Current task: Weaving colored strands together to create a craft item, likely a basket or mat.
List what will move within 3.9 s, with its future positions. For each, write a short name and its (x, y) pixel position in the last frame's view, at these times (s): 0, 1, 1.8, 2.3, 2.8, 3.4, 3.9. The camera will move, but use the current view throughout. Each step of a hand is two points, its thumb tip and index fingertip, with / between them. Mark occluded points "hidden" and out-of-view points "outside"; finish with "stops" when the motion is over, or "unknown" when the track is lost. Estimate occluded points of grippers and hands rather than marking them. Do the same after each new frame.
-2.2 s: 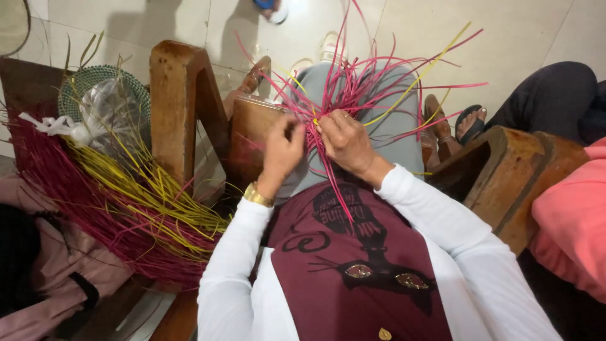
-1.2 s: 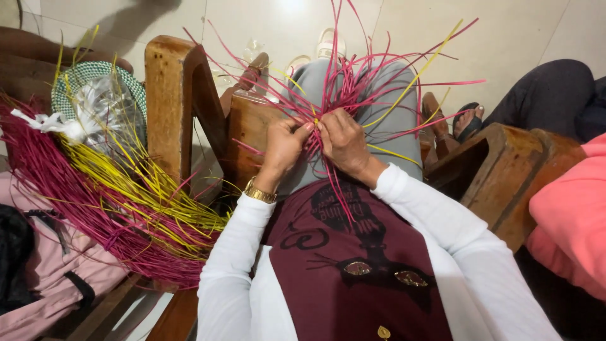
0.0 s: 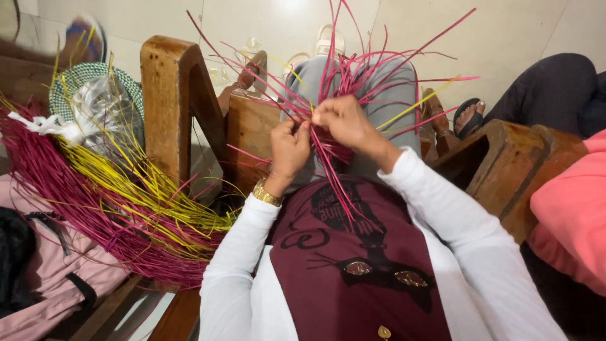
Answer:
left hand: (303, 124)/(306, 129) (300, 122)/(305, 126) (317, 123)/(316, 126) (307, 131)/(308, 131) (297, 132)/(304, 137) stops
right hand: (317, 118)/(316, 122) (341, 150)/(341, 153) (313, 131)/(309, 122) (306, 129)/(307, 117) (312, 131)/(309, 126) (301, 127)/(292, 124) (306, 128)/(303, 133)

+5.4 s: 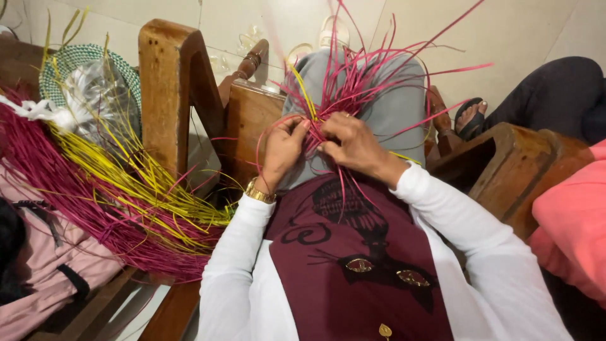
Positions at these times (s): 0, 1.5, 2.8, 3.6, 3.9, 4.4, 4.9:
magenta and yellow woven piece: (324, 123) (317, 113) (330, 118) stops
yellow strand: hidden hidden (177, 198) (234, 208) (277, 167) (325, 172) (318, 176)
left hand: (308, 121)/(310, 124) (275, 155)/(267, 138) (159, 184)/(157, 189) (212, 223)/(220, 215) (189, 198)/(197, 194) (319, 188)/(328, 187) (317, 200)/(321, 198)
right hand: (317, 144)/(325, 137) (292, 140)/(295, 123) (211, 183)/(208, 183) (240, 201)/(262, 202) (363, 134)/(386, 155) (321, 216)/(314, 196) (332, 151)/(326, 145)

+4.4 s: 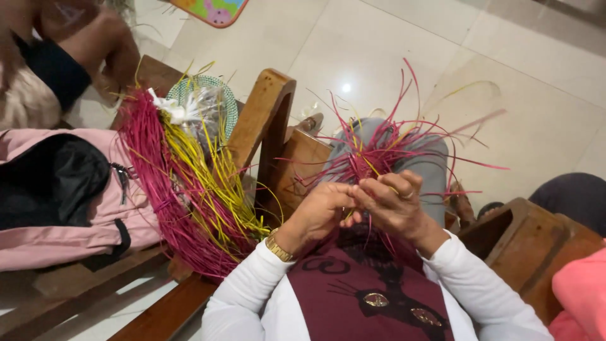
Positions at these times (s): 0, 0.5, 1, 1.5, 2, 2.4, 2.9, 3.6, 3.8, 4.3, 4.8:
yellow strand: (367, 180) (360, 185) (414, 143) (361, 181) (377, 173) (388, 127) (414, 17) (414, 125) (397, 136) (383, 150) (410, 170)
left hand: (357, 200)/(364, 199) (355, 203)/(359, 202) (293, 203)/(297, 200) (349, 196)/(356, 194) (279, 251)/(297, 249) (224, 192)/(217, 207) (403, 146)/(404, 142) (322, 132)/(334, 133) (349, 160)/(350, 164) (342, 156)/(348, 161) (349, 154)/(347, 152)
right hand: (360, 207)/(357, 193) (375, 170)/(371, 164) (543, 98)/(542, 95) (365, 188)/(352, 181) (491, 116)/(488, 113) (582, 101)/(560, 98) (403, 144)/(401, 140) (501, 134)/(492, 136) (446, 136)/(439, 140) (364, 162)/(362, 162) (359, 167)/(356, 168)

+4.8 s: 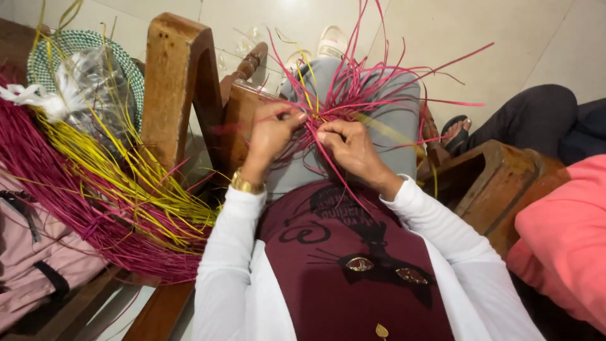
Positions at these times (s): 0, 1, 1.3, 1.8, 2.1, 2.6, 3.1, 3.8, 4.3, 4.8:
yellow strand: (379, 128) (384, 155) (388, 164) (382, 162) (382, 156) (362, 141) (338, 123) (390, 145) (402, 136) (402, 141)
left hand: (306, 115)/(302, 113) (317, 111)/(317, 118) (311, 106)/(315, 118) (306, 119)/(307, 124) (311, 115)/(306, 117) (313, 111)/(310, 119) (314, 113)/(317, 120) (308, 106)/(301, 108) (306, 109)/(315, 108) (311, 109)/(320, 107)
right hand: (319, 135)/(316, 137) (327, 116)/(334, 109) (328, 130)/(328, 129) (312, 126)/(313, 125) (313, 135)/(305, 130) (311, 131)/(303, 127) (344, 131)/(345, 129) (330, 117)/(326, 117) (328, 122)/(320, 121) (329, 126)/(328, 124)

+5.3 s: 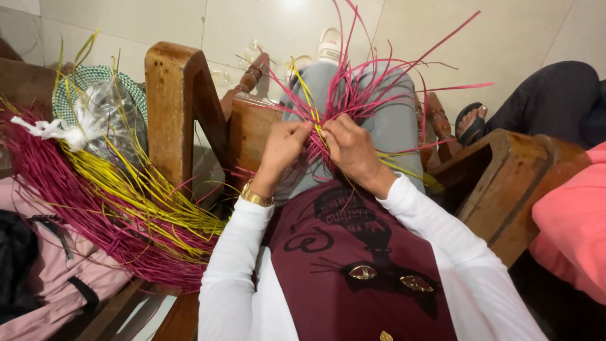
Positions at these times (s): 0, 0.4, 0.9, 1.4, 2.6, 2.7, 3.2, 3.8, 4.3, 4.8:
magenta and yellow woven piece: (325, 126) (329, 131) (335, 133) (339, 133) (340, 135) (339, 138) (341, 141) (335, 135) (331, 134) (324, 140)
yellow strand: (398, 166) (402, 169) (402, 165) (405, 167) (408, 167) (410, 171) (359, 138) hidden hidden hidden
left hand: (307, 126)/(308, 139) (313, 140)/(315, 143) (326, 136)/(326, 137) (326, 137)/(325, 136) (328, 136)/(330, 133) (324, 135)/(327, 133) (321, 133)/(321, 129) (322, 134)/(320, 132) (318, 135)/(315, 138) (300, 124)/(303, 139)
right hand: (322, 131)/(324, 131) (326, 136)/(330, 142) (334, 134)/(334, 144) (340, 137)/(341, 146) (335, 149)/(332, 141) (341, 144)/(341, 143) (351, 106)/(334, 111) (340, 150)/(333, 147) (324, 156)/(332, 146) (328, 160)/(324, 144)

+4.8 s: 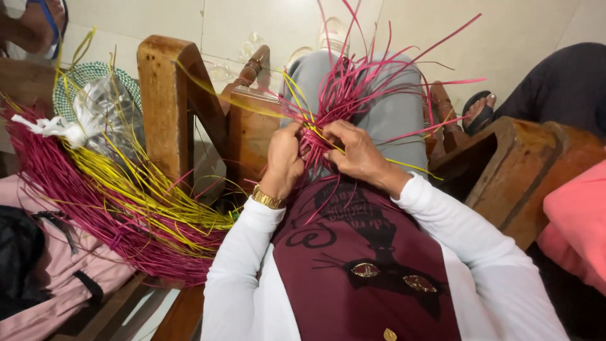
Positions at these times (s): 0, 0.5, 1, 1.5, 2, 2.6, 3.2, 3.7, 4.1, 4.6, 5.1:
magenta and yellow woven piece: (322, 133) (321, 131) (323, 134) (324, 132) (322, 131) (321, 132) (324, 131) (326, 120) (318, 125) (313, 129) (292, 130)
left hand: (298, 117)/(300, 132) (306, 134)/(314, 132) (309, 138)/(314, 133) (311, 141)/(317, 138) (309, 140)/(314, 139) (306, 138)/(311, 138) (305, 141)/(309, 137) (301, 137)/(302, 141) (296, 126)/(302, 131) (301, 111)/(297, 113) (254, 124)/(256, 118)
right hand: (326, 153)/(321, 137) (316, 136)/(311, 131) (322, 136)/(313, 132) (310, 131)/(307, 134) (323, 153)/(317, 158) (319, 136)/(315, 137) (320, 164)/(318, 160) (284, 134)/(276, 136) (305, 145)/(312, 139) (311, 144)/(312, 146) (299, 144)/(297, 143)

